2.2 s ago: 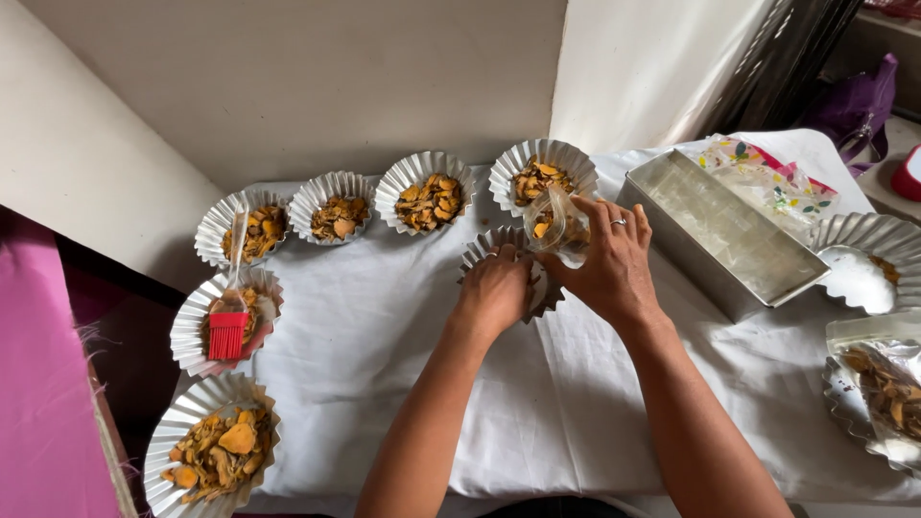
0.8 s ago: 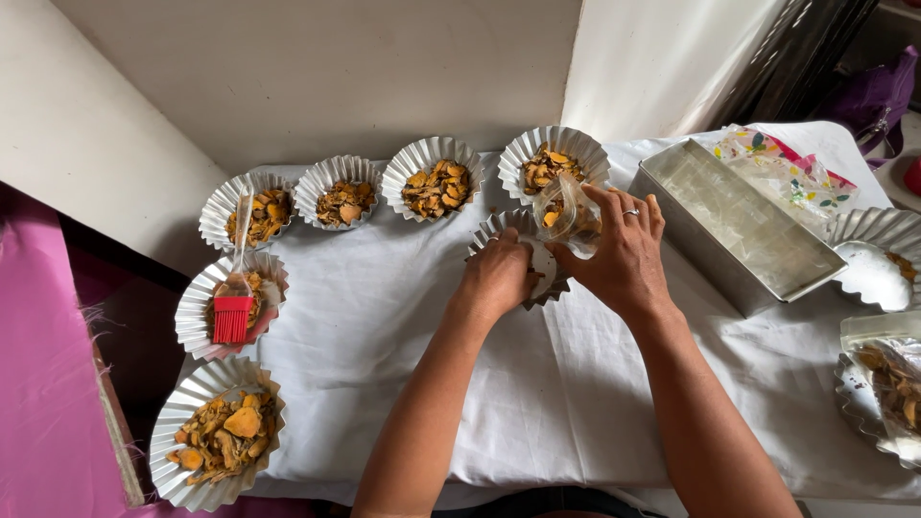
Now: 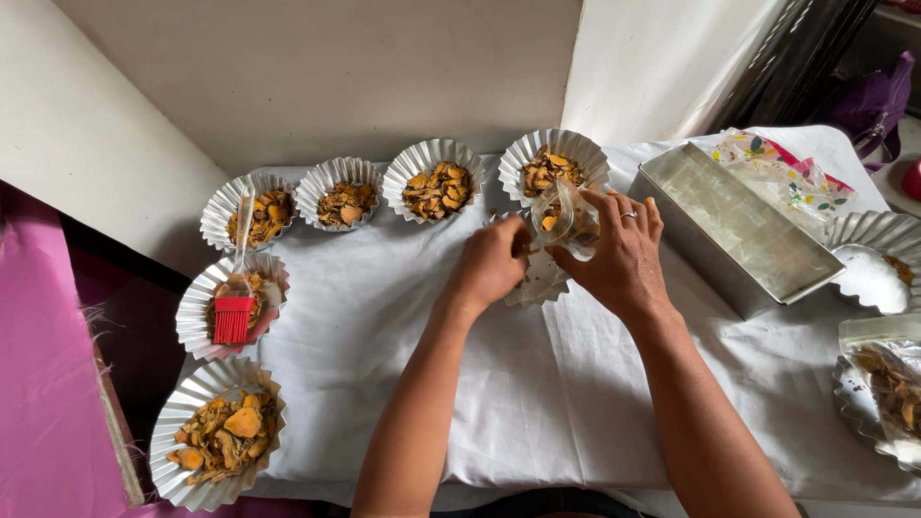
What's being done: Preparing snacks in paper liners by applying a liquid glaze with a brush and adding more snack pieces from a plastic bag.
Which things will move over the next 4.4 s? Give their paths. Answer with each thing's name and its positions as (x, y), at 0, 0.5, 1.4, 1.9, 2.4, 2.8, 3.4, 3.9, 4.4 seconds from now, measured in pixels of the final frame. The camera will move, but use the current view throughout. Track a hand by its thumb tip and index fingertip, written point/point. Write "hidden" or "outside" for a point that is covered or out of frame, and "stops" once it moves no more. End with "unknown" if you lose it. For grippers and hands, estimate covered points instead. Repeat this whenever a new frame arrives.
left hand: (523, 253)/(529, 246) (535, 206)/(533, 203) (510, 279)/(514, 266) (489, 256)/(498, 248) (522, 267)/(532, 254) (532, 279)/(534, 267) (525, 232)/(532, 234) (534, 203)/(542, 186) (513, 280)/(515, 271)

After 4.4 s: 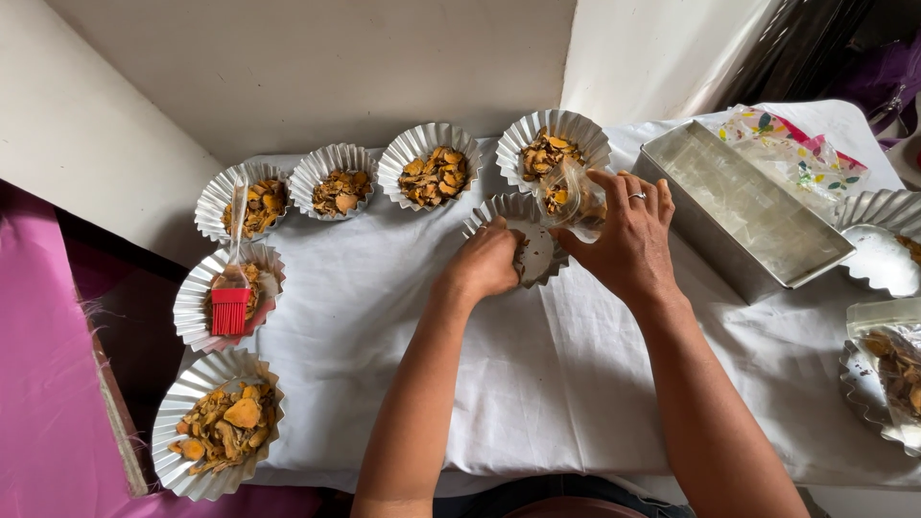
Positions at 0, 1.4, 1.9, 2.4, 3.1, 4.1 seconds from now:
small clear plastic bag of dried slices: (573, 199) (559, 208) (570, 203) (563, 209) (568, 219) (567, 234)
left hand: (512, 268)/(514, 259) (510, 179)/(519, 186) (539, 203)/(551, 193) (533, 205)/(542, 186) (574, 233)/(566, 209) (565, 215)/(550, 232)
right hand: (556, 237)/(592, 175) (551, 245)/(578, 183) (555, 240)/(589, 180) (585, 200)/(582, 170) (584, 199)/(577, 199) (569, 211)/(569, 220)

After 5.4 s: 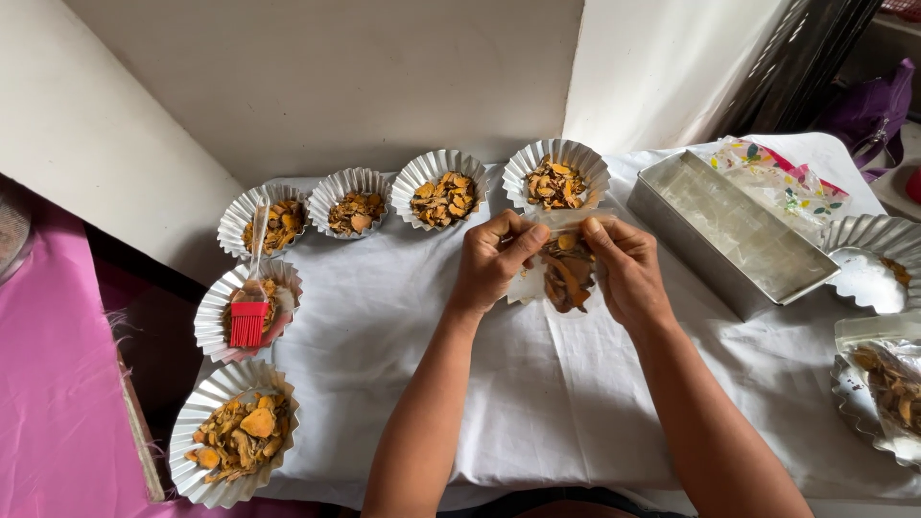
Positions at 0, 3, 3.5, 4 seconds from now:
small clear plastic bag of dried slices: (566, 262) (834, 245) stops
fluted metal tin: (524, 269) hidden hidden (857, 226)
left hand: (546, 231)/(538, 246) (608, 276)/(601, 248) (594, 268)/(593, 252) (521, 290)/(511, 287)

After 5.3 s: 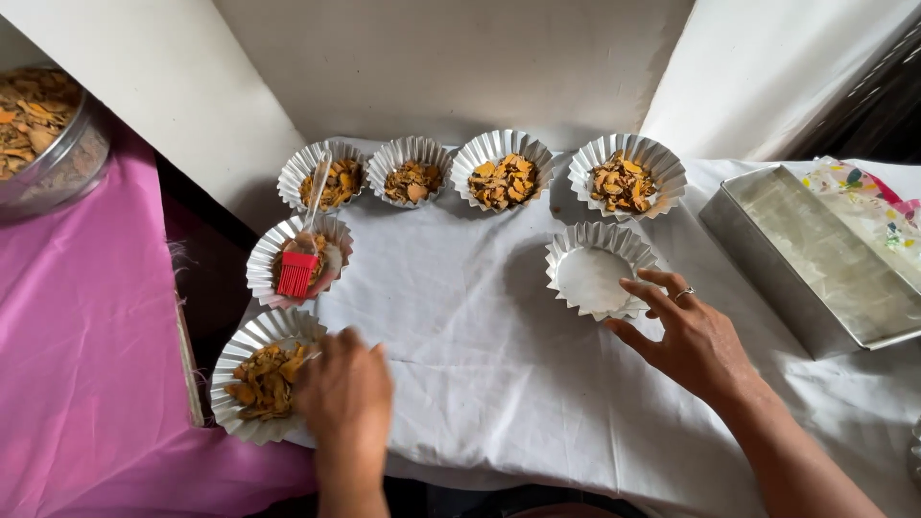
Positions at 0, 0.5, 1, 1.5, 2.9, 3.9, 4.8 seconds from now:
fluted metal tin: (599, 269) (598, 268) (609, 261) stops
fluted metal tin of dried slices: (269, 376) (282, 381) (389, 310) (487, 249) (510, 262) stops
red silicone brush with clear handle: (307, 235) (307, 235) (307, 235) (307, 235) (298, 183) (427, 213) (411, 250)
large round dried orange slice: hidden hidden (400, 320) (490, 265) (497, 272) (546, 256) (571, 239)
left hand: (381, 345)/(352, 343) (331, 382)/(331, 382) (427, 341)/(435, 356) (515, 285)/(517, 296) (319, 208)/(311, 218) (442, 216)/(437, 231) (459, 218)/(450, 220)
right hand: (612, 329)/(621, 286) (614, 323)/(626, 290) (618, 318)/(631, 287) (618, 321)/(632, 284) (618, 301)/(627, 280) (546, 251)/(545, 249) (583, 246)/(578, 230)

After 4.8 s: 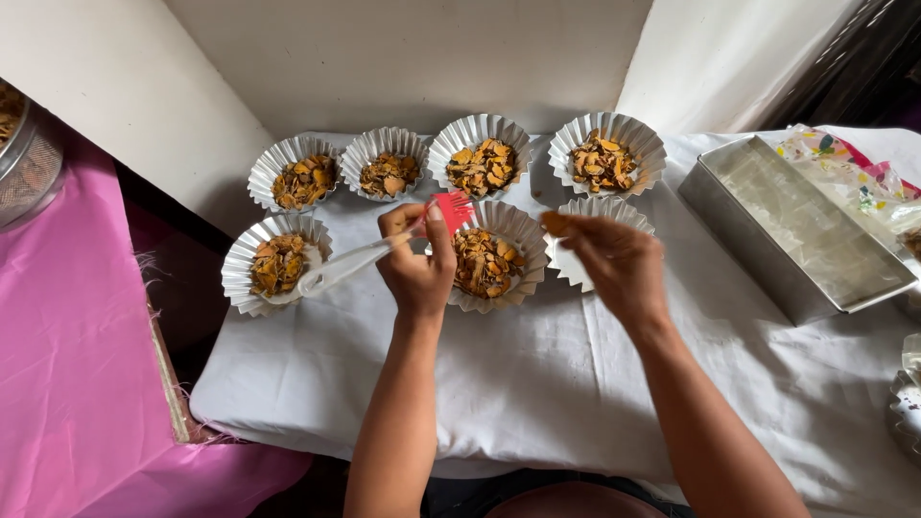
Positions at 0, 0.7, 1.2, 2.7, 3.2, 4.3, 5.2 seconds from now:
fluted metal tin: (599, 242) (615, 242) (661, 240) (673, 241) stops
red silicone brush with clear handle: (391, 245) (408, 213) (425, 220) (450, 258) (470, 246) (483, 257) (458, 246)
large round dried orange slice: (554, 223) (595, 262) (642, 260) hidden (647, 257) stops
left hand: (438, 209)/(429, 211) (448, 211)/(438, 208) (465, 228)/(458, 230) (503, 238)/(495, 221) (509, 232)/(508, 225) (518, 241)/(518, 232) (501, 228)/(497, 221)
right hand: (566, 230)/(560, 214) (666, 243)/(657, 240) (674, 223)/(699, 201) (563, 229)/(565, 223) (654, 212)/(658, 204) (561, 238)/(554, 231) (548, 252)/(556, 252)

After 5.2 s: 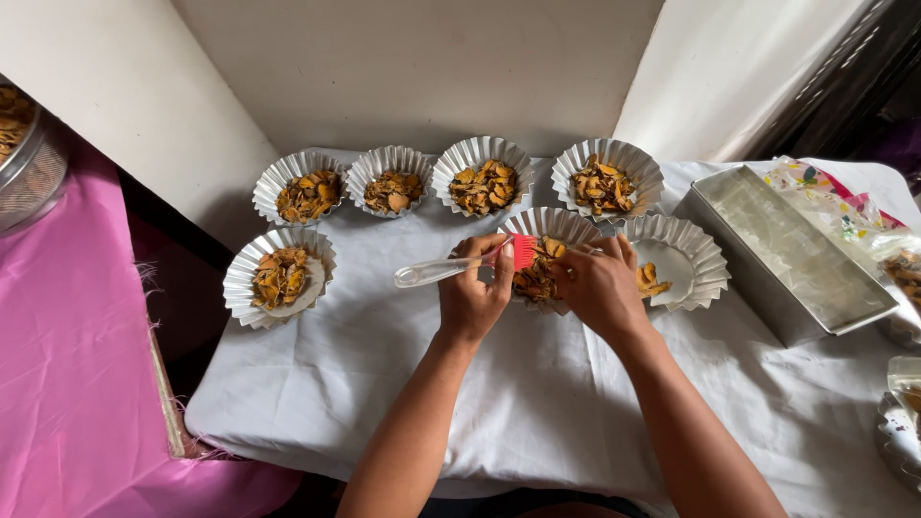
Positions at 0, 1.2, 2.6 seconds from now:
left hand: (509, 246)/(505, 240) (504, 245)/(497, 233) (496, 236)/(490, 224)
right hand: (550, 271)/(558, 271) (542, 281)/(553, 285) (552, 252)/(571, 253)

